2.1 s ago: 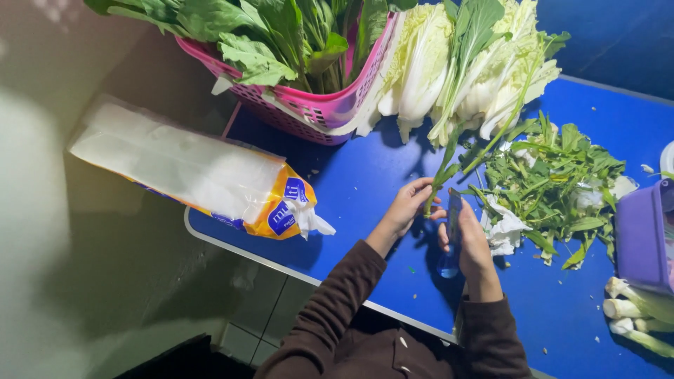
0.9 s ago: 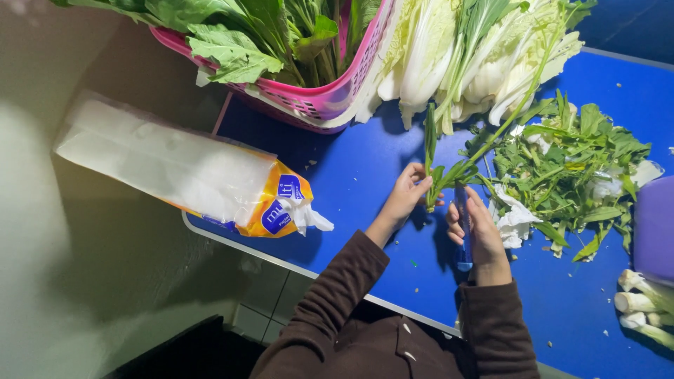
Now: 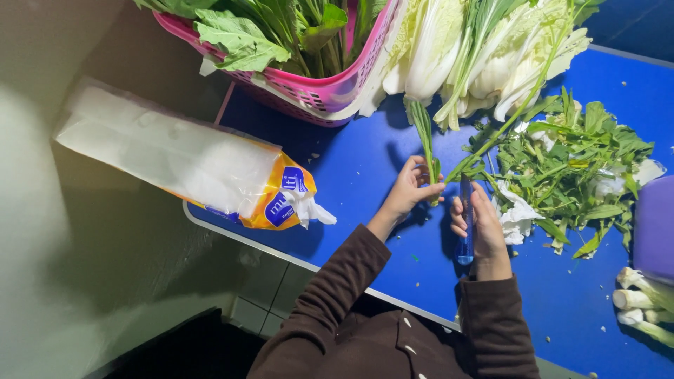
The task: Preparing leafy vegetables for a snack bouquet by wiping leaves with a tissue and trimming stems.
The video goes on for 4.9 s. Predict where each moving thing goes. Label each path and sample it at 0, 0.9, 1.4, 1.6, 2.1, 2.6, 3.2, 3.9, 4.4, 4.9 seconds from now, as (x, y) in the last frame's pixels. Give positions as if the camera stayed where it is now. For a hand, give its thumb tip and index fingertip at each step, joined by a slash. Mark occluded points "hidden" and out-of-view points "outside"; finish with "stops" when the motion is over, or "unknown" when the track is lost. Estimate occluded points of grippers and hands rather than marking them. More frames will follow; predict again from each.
leafy green vegetable stalk: (428, 152) (431, 154) (419, 152) (424, 153) (419, 148) (426, 151) (444, 158) (445, 161) (452, 160) (468, 177)
blue utility knife: (465, 221) (460, 227) hidden hidden hidden (486, 239) (454, 235) (455, 236) (455, 237) (462, 235)
small green leaf: (463, 169) (468, 176) (419, 232) (416, 240) (445, 230) hidden hidden hidden hidden hidden
left hand: (445, 187)/(432, 164) (445, 186)/(436, 166) (433, 174)/(423, 159) (435, 178)/(428, 163) (430, 178)/(423, 165) (438, 191)/(429, 163) (440, 182)/(440, 177) (440, 183)/(444, 178) (439, 186)/(444, 175) (445, 200)/(458, 185)
right hand: (474, 192)/(466, 182) (463, 199)/(452, 180) (424, 236)/(418, 208) (426, 247)/(416, 218) (448, 248)/(444, 213) (502, 206)/(480, 200) (454, 206)/(454, 182) (458, 207)/(453, 187) (459, 207)/(451, 188) (475, 203)/(465, 184)

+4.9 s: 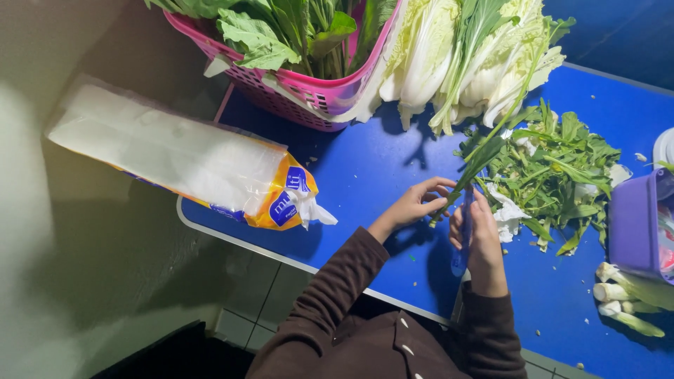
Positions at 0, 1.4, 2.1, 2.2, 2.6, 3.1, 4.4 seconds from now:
leafy green vegetable stalk: (467, 177) (411, 173) (412, 176) (413, 177) (417, 187) (429, 201) (394, 174)
blue utility knife: (463, 232) (457, 238) (452, 219) (452, 219) (452, 216) hidden (437, 214)
left hand: (445, 199)/(457, 185) (437, 186)/(419, 172) (442, 186)/(418, 176) (442, 188)/(419, 178) (443, 191)/(422, 186) (447, 197)/(430, 201) (419, 172)/(398, 173)
right hand: (475, 200)/(464, 183) (461, 209)/(465, 187) (450, 206)/(464, 184) (450, 202)/(464, 180) (451, 201)/(458, 183) (460, 199)/(465, 181) (438, 199)/(446, 176)

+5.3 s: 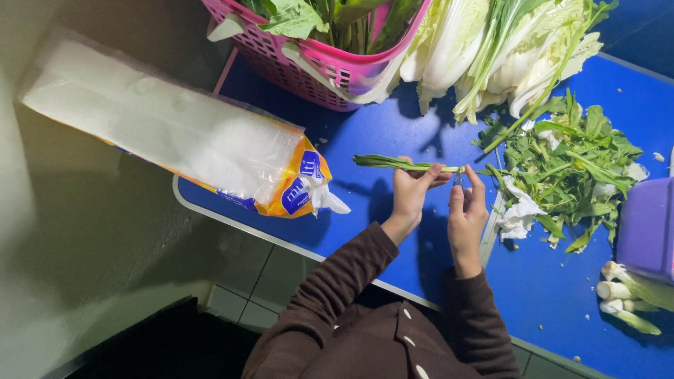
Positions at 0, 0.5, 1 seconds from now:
blue utility knife: (458, 200) (468, 197) (531, 227)
left hand: (440, 162)/(417, 167) (452, 169)/(427, 171) (458, 179)/(433, 175)
right hand: (458, 187)/(467, 168) (470, 184)/(475, 169) (558, 196)/(565, 186)

